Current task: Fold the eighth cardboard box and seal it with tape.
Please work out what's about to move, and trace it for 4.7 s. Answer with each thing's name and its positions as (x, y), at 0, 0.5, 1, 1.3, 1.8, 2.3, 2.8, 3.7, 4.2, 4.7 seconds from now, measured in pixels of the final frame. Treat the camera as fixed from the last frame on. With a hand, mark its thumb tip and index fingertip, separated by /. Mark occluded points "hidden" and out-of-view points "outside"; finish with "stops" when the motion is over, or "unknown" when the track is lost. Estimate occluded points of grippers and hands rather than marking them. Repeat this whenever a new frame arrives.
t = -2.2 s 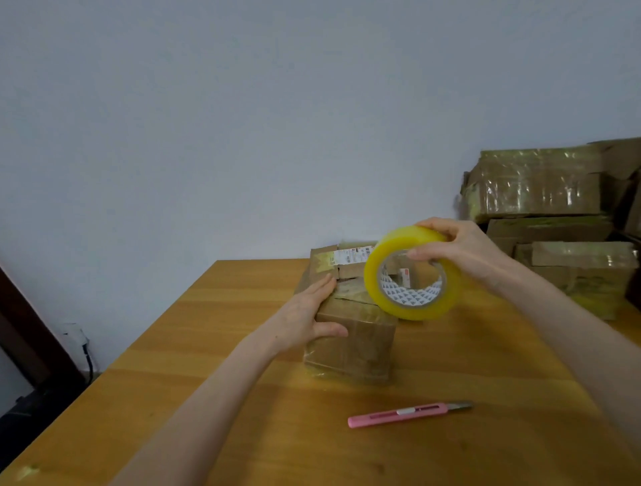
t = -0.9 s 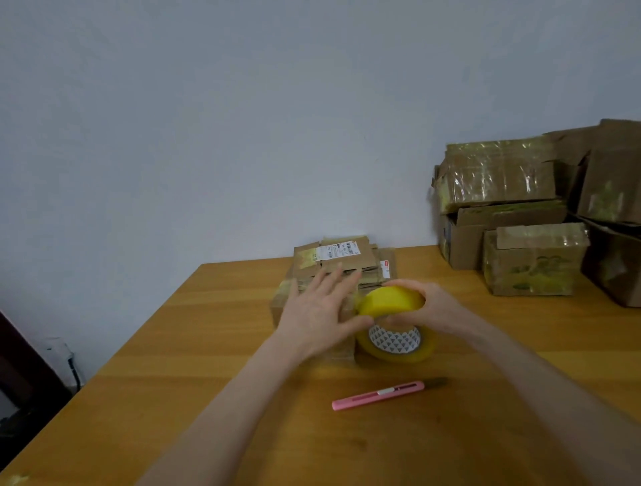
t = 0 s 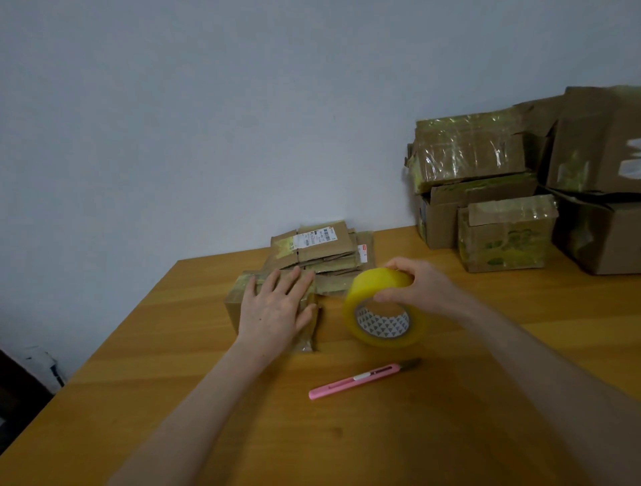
yellow tape roll: (385, 308) (367, 306) (367, 310) (371, 311) (367, 314) (372, 313) (369, 314) (369, 331) stops
pink utility knife: (363, 379) (363, 379) (363, 379) (363, 379) (363, 379) (297, 350) (304, 290) (271, 286) (277, 333) (296, 330)
small taped cardboard box with yellowish label: (271, 311) (265, 311) (259, 322) (259, 320) (254, 320) stops
left hand: (313, 305)/(305, 281) (311, 297)/(301, 268) (296, 327)/(289, 297) (295, 325)/(290, 290) (331, 345)/(329, 321) (289, 358)/(285, 352) (295, 295)/(290, 272) (266, 293)/(268, 278) (269, 335)/(279, 309) (288, 324)/(297, 319)
right hand: (370, 296)/(375, 275) (351, 291)/(356, 269) (351, 304)/(352, 270) (350, 305)/(351, 270) (345, 306)/(351, 273) (350, 305)/(355, 271) (347, 314)/(355, 278) (341, 326)/(344, 292) (340, 330)/(346, 294) (342, 329)/(350, 294)

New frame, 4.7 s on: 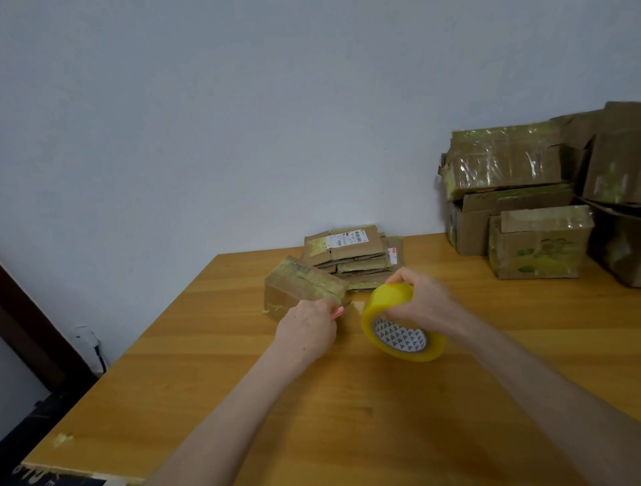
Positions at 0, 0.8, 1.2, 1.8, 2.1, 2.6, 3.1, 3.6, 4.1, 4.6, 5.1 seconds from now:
yellow tape roll: (403, 323) (393, 322) (392, 322) (388, 310) (395, 310) (410, 303) (444, 300) (495, 310) (519, 316) (541, 310) (527, 333)
pink utility knife: (337, 313) (316, 312) (319, 315) (334, 337) (341, 347) (311, 362) stops
small taped cardboard box with yellowish label: (303, 291) (303, 291) (303, 291) (303, 291) (303, 291) (303, 291) (303, 291) (303, 291) (303, 291) (303, 291) (293, 299)
left hand: (326, 310)/(334, 308) (309, 322)/(314, 309) (308, 319)/(326, 296) (314, 355)/(338, 322) (335, 331)/(331, 333) (327, 296)/(330, 266) (407, 266)/(409, 276) (440, 249)/(451, 257) (472, 268)/(475, 257) (435, 254)/(419, 266) (280, 272)/(272, 259)
right hand: (377, 317)/(384, 287) (369, 318)/(380, 286) (367, 318)/(378, 286) (376, 309)/(388, 280) (384, 305)/(399, 279) (408, 302)/(422, 276) (445, 307)/(469, 275) (489, 302)/(517, 281) (511, 309)/(545, 287) (529, 321)/(552, 289) (284, 311)/(307, 267)

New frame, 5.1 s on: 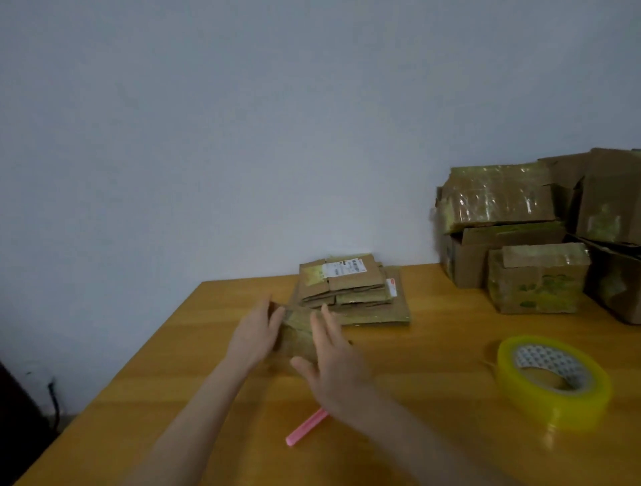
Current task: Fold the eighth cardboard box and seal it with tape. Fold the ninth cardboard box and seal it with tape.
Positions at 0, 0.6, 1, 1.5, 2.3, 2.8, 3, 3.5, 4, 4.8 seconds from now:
small taped cardboard box with yellowish label: (297, 339) (302, 343) (334, 281) (463, 284) stops
small cardboard box with white barcode label: (340, 274) (340, 274) (340, 274) (340, 274) (338, 271) (289, 259) (272, 315) (246, 361) (255, 354) (276, 353)
left hand: (282, 307)/(271, 292) (286, 305)/(277, 320) (292, 250)/(286, 247) (437, 291)/(426, 268) (317, 283)/(300, 280) (271, 269)/(238, 261) (266, 326)/(233, 294) (229, 367)/(205, 320) (246, 333)/(226, 303) (239, 323)/(247, 299)
right hand: (291, 354)/(314, 304) (313, 317)/(337, 310) (356, 255)/(371, 258) (479, 294)/(489, 277) (367, 269)/(373, 275) (326, 294)/(323, 273) (292, 335)/(307, 297) (263, 365)/(266, 308) (271, 332)/(283, 291) (277, 346)/(278, 306)

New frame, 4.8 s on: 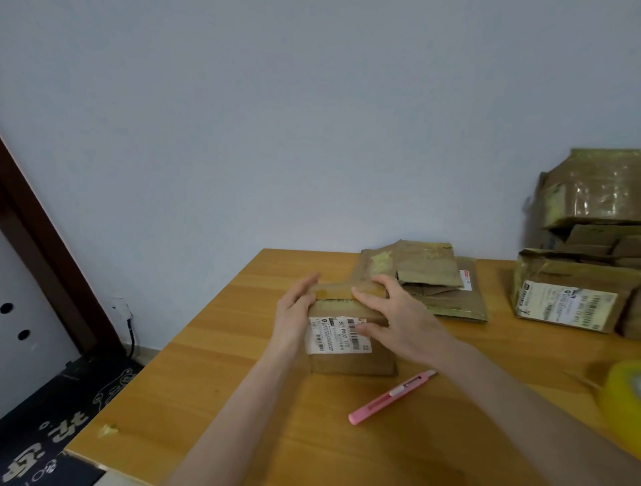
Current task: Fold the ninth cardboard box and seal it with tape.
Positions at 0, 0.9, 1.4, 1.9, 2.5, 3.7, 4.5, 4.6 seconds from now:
yellow tape roll: (623, 406) (623, 406) (623, 406) (623, 406) (572, 324) (376, 263) stops
small cardboard box with white barcode label: (349, 331) (367, 333) (369, 336) (368, 330) (368, 330) (368, 330) (368, 336) (369, 340)
left hand: (311, 295)/(322, 271) (363, 319)/(351, 272) (372, 323)/(359, 265) (503, 336)/(517, 286) (546, 299)/(546, 300) (299, 266)/(300, 281) (326, 281)/(320, 268) (357, 293)/(344, 269)
right hand: (352, 324)/(352, 283) (364, 315)/(370, 273) (376, 333)/(391, 265) (527, 344)/(520, 294) (621, 329)/(597, 306) (368, 246)/(379, 231) (354, 240)/(363, 215) (355, 244)/(363, 216)

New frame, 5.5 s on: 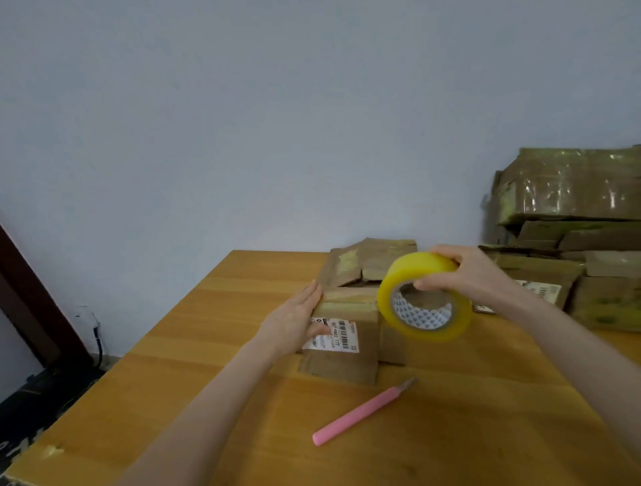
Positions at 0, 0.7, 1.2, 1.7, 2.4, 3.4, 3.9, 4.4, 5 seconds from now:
yellow tape roll: (425, 297) (427, 325) (427, 325) (466, 334) (472, 352) (472, 356) (477, 356) stops
pink utility knife: (364, 411) (364, 411) (364, 411) (364, 411) (364, 411) (379, 324) (375, 335) (376, 342) (364, 382)
small cardboard box with white barcode label: (343, 333) (348, 330) (346, 329) (352, 331) (349, 342) (368, 336) stops
left hand: (333, 328)/(322, 280) (332, 298)/(319, 282) (388, 324)/(385, 283) (387, 326)/(390, 293) (382, 343)/(383, 301) (372, 322)/(372, 307) (383, 326)/(377, 316) (376, 332)/(375, 321) (355, 369)/(375, 340)
right hand: (411, 285)/(415, 263) (425, 320)/(427, 285) (428, 329)/(436, 292) (458, 330)/(463, 300) (456, 337)/(457, 300) (449, 340)/(452, 303) (455, 341)/(457, 301) (452, 343)/(456, 302) (465, 340)/(469, 302)

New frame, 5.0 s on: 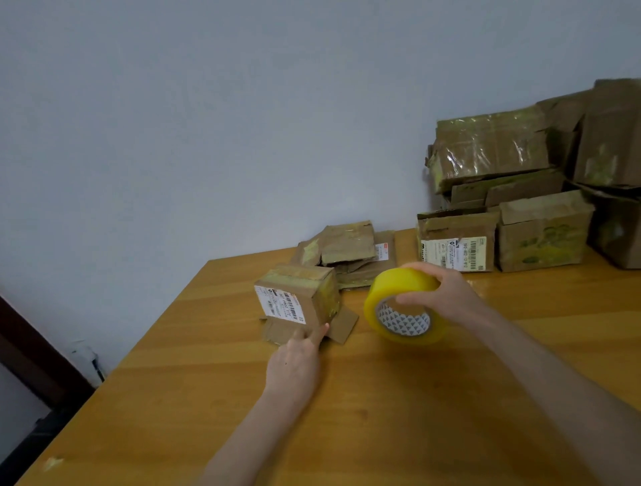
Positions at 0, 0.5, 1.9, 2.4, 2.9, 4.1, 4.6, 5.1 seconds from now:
yellow tape roll: (406, 307) (410, 284) (432, 294) (442, 295) (447, 288) (495, 285) (501, 288) (510, 307)
pink utility knife: (316, 329) (316, 345) stops
left hand: (311, 340)/(327, 313) (353, 279)/(345, 272) (400, 281)/(401, 269) (404, 278)/(404, 281) (397, 260)/(403, 269) (443, 261)/(445, 257) (402, 245)/(400, 254) (277, 258)/(276, 249)
right hand: (395, 296)/(399, 264) (419, 284)/(420, 259) (421, 329)/(430, 297) (434, 334)/(441, 300) (441, 311)/(441, 273) (480, 300)/(480, 275) (480, 302)/(493, 264) (310, 278)/(323, 245)

